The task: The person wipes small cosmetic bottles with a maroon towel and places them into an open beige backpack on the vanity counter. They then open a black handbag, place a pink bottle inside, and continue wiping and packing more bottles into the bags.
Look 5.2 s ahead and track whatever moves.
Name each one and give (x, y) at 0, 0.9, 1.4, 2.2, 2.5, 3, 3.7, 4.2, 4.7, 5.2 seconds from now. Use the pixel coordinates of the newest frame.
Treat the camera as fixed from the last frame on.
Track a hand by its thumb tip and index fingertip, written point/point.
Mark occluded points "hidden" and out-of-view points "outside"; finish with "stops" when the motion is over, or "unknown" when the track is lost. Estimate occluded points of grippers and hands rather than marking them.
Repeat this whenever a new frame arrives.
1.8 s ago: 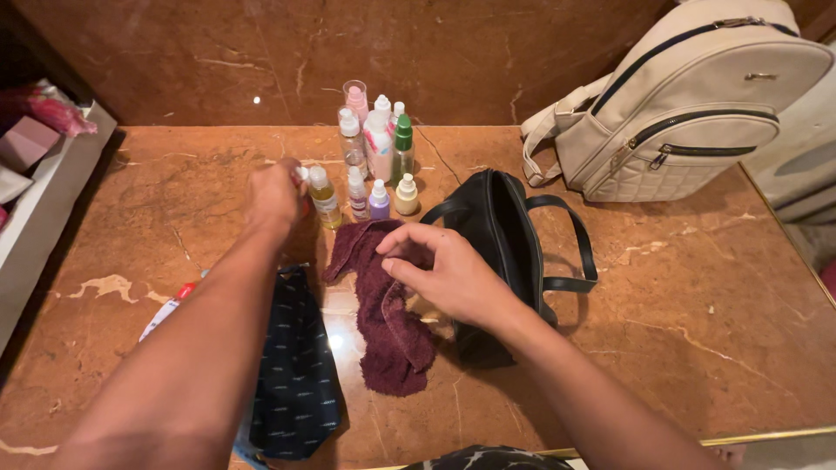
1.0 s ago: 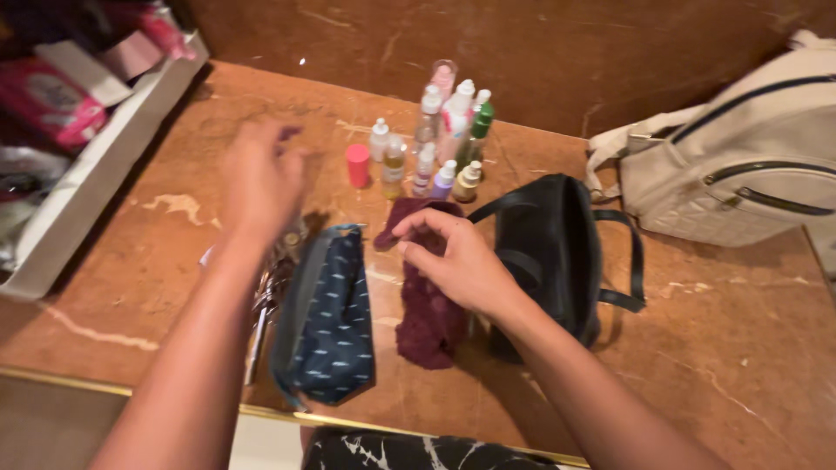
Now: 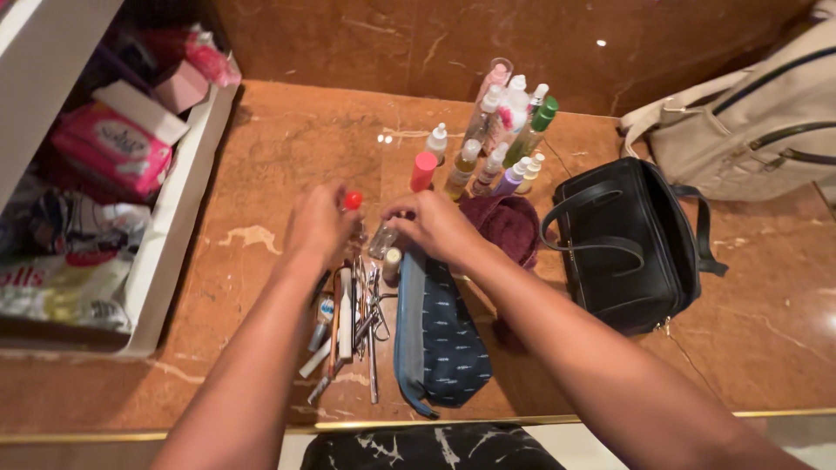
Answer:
pale pink lotion bottle with flower print: (504, 124) (504, 124) (504, 124) (510, 122) (513, 122) (541, 95) (593, 246) (592, 265) (615, 244) (700, 198)
maroon towel: (504, 242) (504, 242) (504, 242) (504, 242) (504, 242) (504, 242) (504, 242) (525, 270) (588, 265) (603, 267)
small bottle with red cap: (349, 211) (410, 184) stops
clear glass perfume bottle: (383, 239) (448, 198) stops
black handbag: (627, 245) (627, 245) (621, 245) (645, 244) (652, 242) (658, 241) stops
left hand: (355, 215)/(345, 194) (431, 172)/(416, 139) (688, 253)/(681, 220) (571, 114)/(569, 90) (528, 107)/(522, 90) (558, 73)/(561, 65) (544, 200)/(531, 204) (532, 279)/(512, 239) (550, 228)/(572, 211) (530, 224)/(541, 224)
right hand: (391, 226)/(387, 217) (563, 186)/(561, 171) (663, 235)/(655, 199) (684, 183)/(680, 166) (688, 186)/(685, 171) (696, 193)/(691, 179) (614, 255)/(597, 236) (620, 272)/(598, 257) (639, 272)/(618, 240) (719, 219)/(698, 197)

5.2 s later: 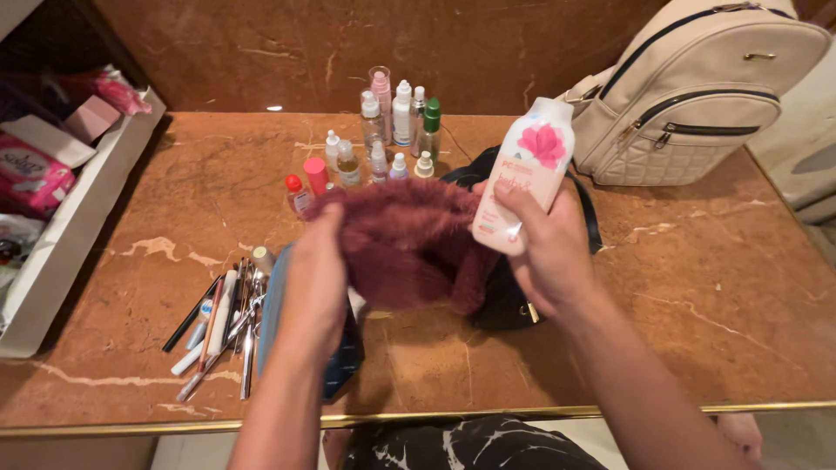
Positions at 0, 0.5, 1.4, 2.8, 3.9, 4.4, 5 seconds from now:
pale pink lotion bottle with flower print: (525, 176) (498, 189) (530, 167) (525, 154) hidden hidden (498, 164)
maroon towel: (405, 244) (420, 231) (484, 228) (499, 235) (473, 247) (474, 247) (499, 244)
left hand: (332, 206)/(364, 210) (419, 227)/(433, 250) (520, 275)/(502, 228) (527, 252)/(525, 196) (466, 169)/(458, 148) (455, 168)/(464, 151) (522, 233)/(497, 179)
right hand: (505, 188)/(501, 171) (524, 170)/(479, 170) (552, 162)/(486, 165) (553, 141)/(508, 128) (505, 208)/(460, 200) (510, 212)/(465, 214) (561, 180)/(481, 166)

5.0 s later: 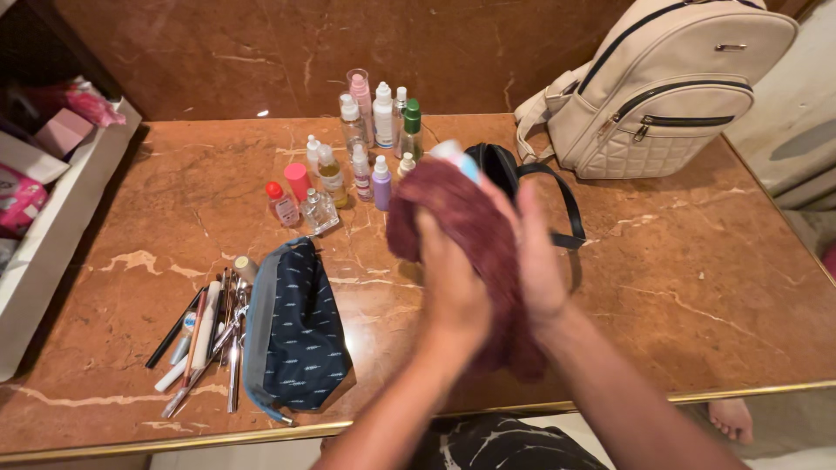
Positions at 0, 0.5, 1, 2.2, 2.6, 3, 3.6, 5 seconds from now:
pale pink lotion bottle with flower print: (464, 170) (481, 249) hidden (465, 255) (494, 179) (498, 267) hidden (453, 159)
maroon towel: (477, 248) (443, 249) (459, 237) (425, 237) (469, 238) (452, 248) (464, 224) (458, 224)
left hand: (498, 236)/(470, 184) (429, 188)/(436, 166) (458, 209)/(430, 163) (428, 167)/(431, 150) (525, 266)/(513, 221) (463, 170)/(465, 155) (483, 220)/(469, 172) (484, 250)/(458, 188)
right hand: (532, 182)/(454, 172) (477, 215)/(453, 196) (482, 220)/(452, 205) (452, 247)/(442, 207) (547, 192)/(488, 172) (499, 213)/(456, 213) (493, 210)/(463, 198) (516, 177)/(448, 160)

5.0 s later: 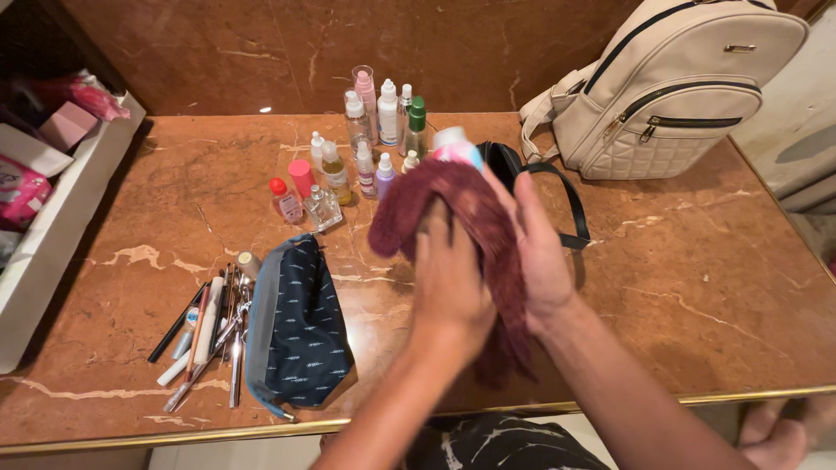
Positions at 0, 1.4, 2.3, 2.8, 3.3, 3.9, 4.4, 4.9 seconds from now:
pale pink lotion bottle with flower print: (460, 157) (468, 185) (473, 162) (478, 244) (480, 254) (475, 226) (485, 170) (491, 169)
maroon towel: (464, 222) (458, 246) (468, 232) (422, 235) (425, 254) (419, 252) (459, 222) (466, 226)
left hand: (490, 249)/(464, 186) (431, 193)/(452, 174) (494, 240)/(484, 200) (430, 184)/(445, 172) (432, 199)/(425, 183) (400, 197)/(409, 184) (472, 235)/(482, 189) (481, 239)/(484, 195)
right hand: (524, 175)/(455, 158) (503, 192)/(434, 167) (507, 168)/(444, 164) (491, 212)/(450, 212) (483, 220)/(462, 217) (469, 251)/(476, 202) (506, 192)/(471, 191) (509, 195)/(465, 186)

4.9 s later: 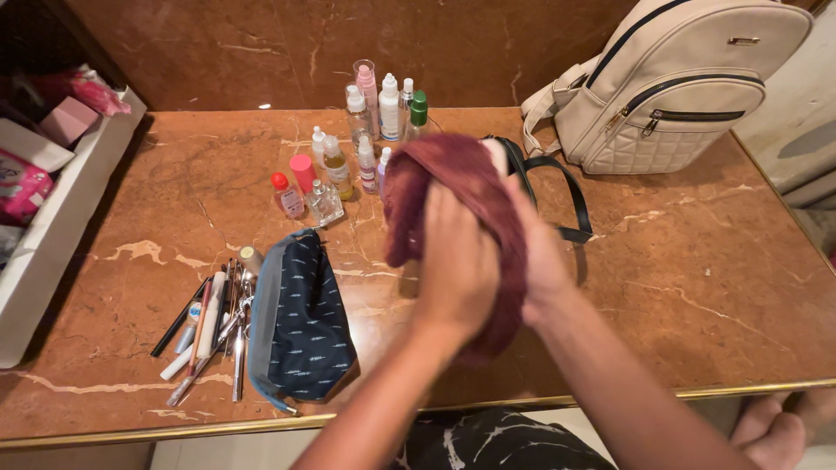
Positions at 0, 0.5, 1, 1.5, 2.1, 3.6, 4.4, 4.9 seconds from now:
pale pink lotion bottle with flower print: (495, 159) (485, 272) (462, 170) (483, 167) (483, 188) (444, 224) (442, 159) (445, 222)
maroon towel: (470, 215) (445, 267) (461, 233) (481, 228) (474, 250) (408, 233) (422, 206) (420, 245)
left hand: (485, 228)/(488, 185) (418, 171)/(432, 149) (451, 201)/(447, 163) (503, 256)/(506, 196) (478, 216)/(473, 180) (380, 200)/(386, 184) (462, 206)/(453, 173) (409, 182)/(407, 155)
right hand: (513, 186)/(469, 176) (474, 219)/(439, 199) (491, 184)/(449, 168) (523, 164)/(462, 161) (506, 173)/(463, 159) (442, 255)/(452, 205) (483, 189)/(437, 191) (449, 246)/(427, 236)

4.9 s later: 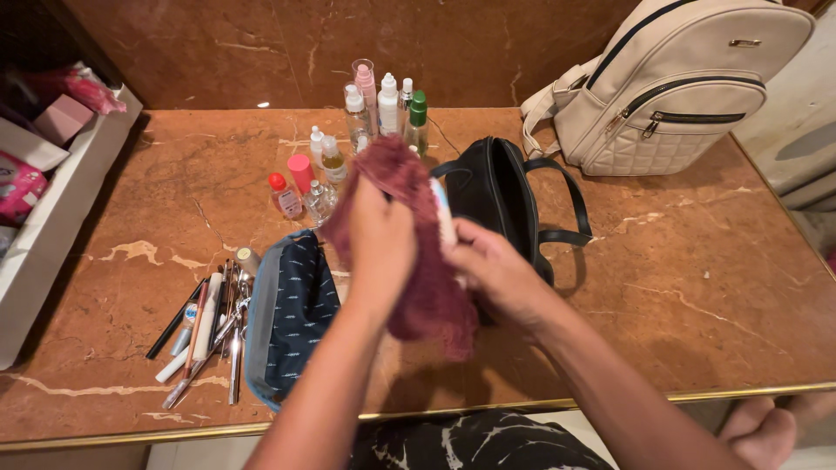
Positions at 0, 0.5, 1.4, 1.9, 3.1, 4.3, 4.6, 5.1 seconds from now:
pale pink lotion bottle with flower print: (443, 225) (471, 191) (453, 177) (450, 216) (469, 168) (469, 250) (465, 230) (457, 178)
maroon towel: (418, 248) (439, 242) (446, 238) (430, 228) (469, 256) (433, 256) (430, 242) (449, 231)
left hand: (407, 184)/(405, 156) (431, 233)/(425, 197) (479, 240)/(473, 205) (406, 157)/(411, 149) (489, 254)/(470, 211) (413, 185)/(418, 166) (409, 194)/(405, 161) (455, 208)/(469, 187)
right hand: (447, 249)/(425, 239) (476, 203)/(495, 173) (486, 191)/(464, 182) (460, 224)/(410, 237) (499, 169)/(474, 135) (460, 221)/(428, 217) (474, 205)/(446, 205) (481, 207)/(452, 177)

